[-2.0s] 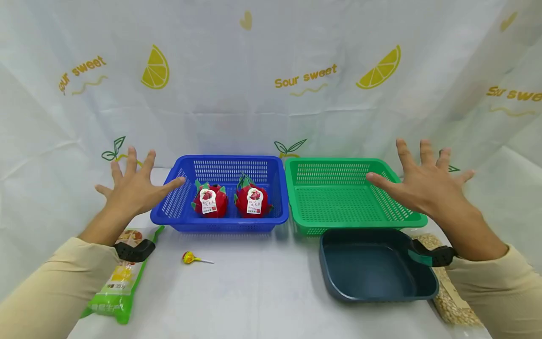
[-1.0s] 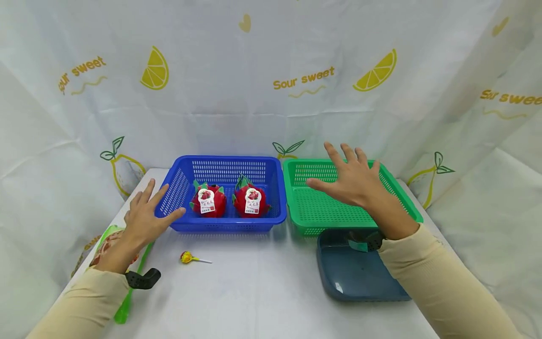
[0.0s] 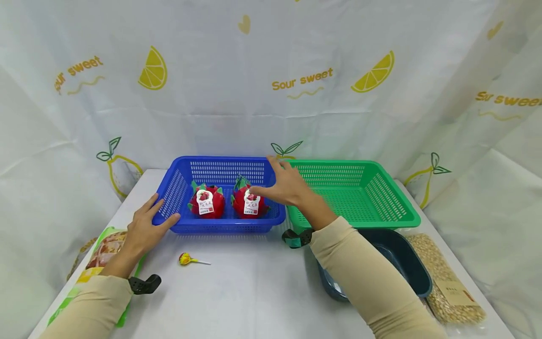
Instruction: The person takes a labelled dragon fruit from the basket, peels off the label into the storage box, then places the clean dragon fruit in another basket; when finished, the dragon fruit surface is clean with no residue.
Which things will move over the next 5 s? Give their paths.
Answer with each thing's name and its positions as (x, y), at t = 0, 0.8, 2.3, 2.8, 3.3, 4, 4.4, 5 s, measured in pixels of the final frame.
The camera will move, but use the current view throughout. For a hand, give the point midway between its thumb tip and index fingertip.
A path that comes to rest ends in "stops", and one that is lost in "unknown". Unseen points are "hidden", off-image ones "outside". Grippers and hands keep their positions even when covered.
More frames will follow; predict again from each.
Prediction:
red dragon fruit: (248, 201) (246, 201) (252, 190) (261, 214) (270, 254) (266, 272) stops
white fruit label sticker: (252, 202) (251, 203) (262, 190) (281, 212) (288, 250) (278, 262) stops
right hand: (265, 171) (255, 187) (259, 183) (270, 207) (276, 252) (271, 267) (271, 262) (272, 262)

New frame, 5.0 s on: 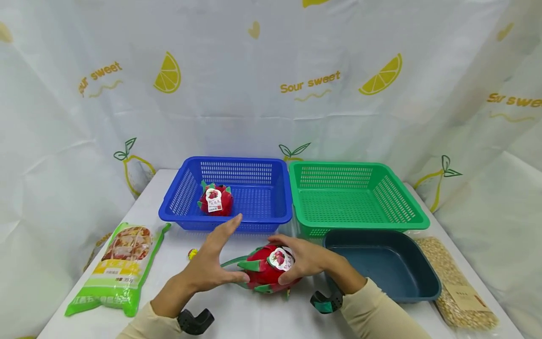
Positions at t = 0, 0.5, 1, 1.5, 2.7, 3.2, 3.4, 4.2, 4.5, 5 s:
white fruit label sticker: (282, 260) (282, 259) (283, 261) (287, 266) (341, 267) stops
left hand: (251, 248) (273, 261) (278, 268) stops
right hand: (278, 259) (279, 259) (283, 252) (288, 258) (353, 265) (348, 261) (352, 258) (417, 198) (424, 205) (422, 217)

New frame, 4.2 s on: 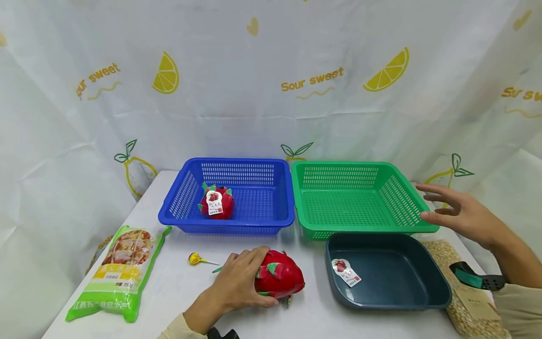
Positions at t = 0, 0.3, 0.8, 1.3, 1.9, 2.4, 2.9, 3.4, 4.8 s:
red dragon fruit: (278, 275) (277, 275) (277, 274) (304, 236) (358, 185) (378, 196) (383, 211) (382, 211) (376, 210)
left hand: (280, 276) (280, 275) (281, 274) (308, 233) (363, 180) (383, 191) (390, 206) (390, 203) (284, 167)
right hand: (426, 201) (433, 208) (430, 220) stops

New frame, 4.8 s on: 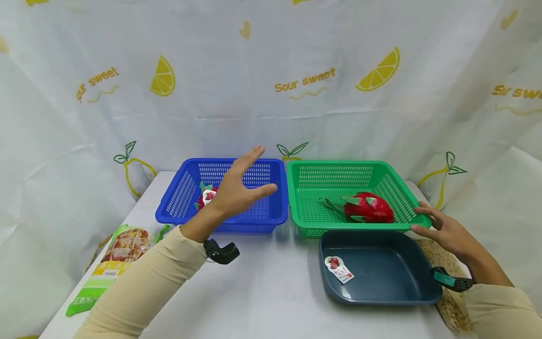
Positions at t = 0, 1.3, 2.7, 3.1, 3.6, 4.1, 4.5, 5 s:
red dragon fruit: (207, 199) (207, 199) (207, 199) (207, 199) (211, 202) (213, 201) (216, 201) (229, 185)
white fruit label sticker: (208, 197) (208, 197) (208, 197) (208, 197) (209, 201) (210, 201) (215, 199) (232, 177)
left hand: (276, 166) (178, 204) stops
right hand: (422, 218) (422, 217) (268, 168) (232, 177) (221, 190) (220, 194) (226, 194) (236, 177)

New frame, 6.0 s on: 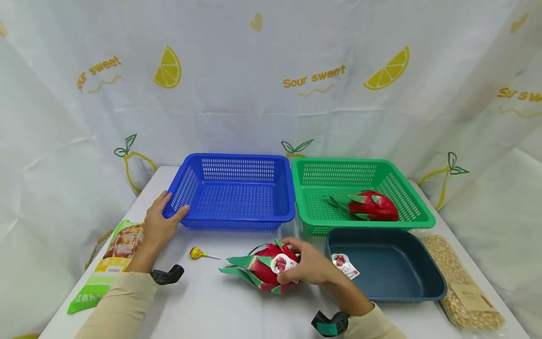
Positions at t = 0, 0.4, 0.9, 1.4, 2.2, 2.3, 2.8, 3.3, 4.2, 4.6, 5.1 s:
red dragon fruit: (273, 268) (274, 269) (274, 268) (278, 269) (278, 268) (278, 268) (278, 269) (278, 268) (279, 269) (278, 269) (291, 250)
white fruit label sticker: (285, 266) (285, 267) (285, 267) (286, 267) (302, 259) (315, 247) (371, 264) (361, 260) stops
left hand: (182, 199) (219, 224) (270, 260) (282, 269) (281, 268) (281, 268) (282, 268) (282, 268) (282, 269) (282, 269) (294, 249)
right hand: (282, 263) (284, 261) (286, 259) (285, 257) (310, 249) (325, 239) (375, 254) (371, 261) (424, 209) (431, 209) (428, 217)

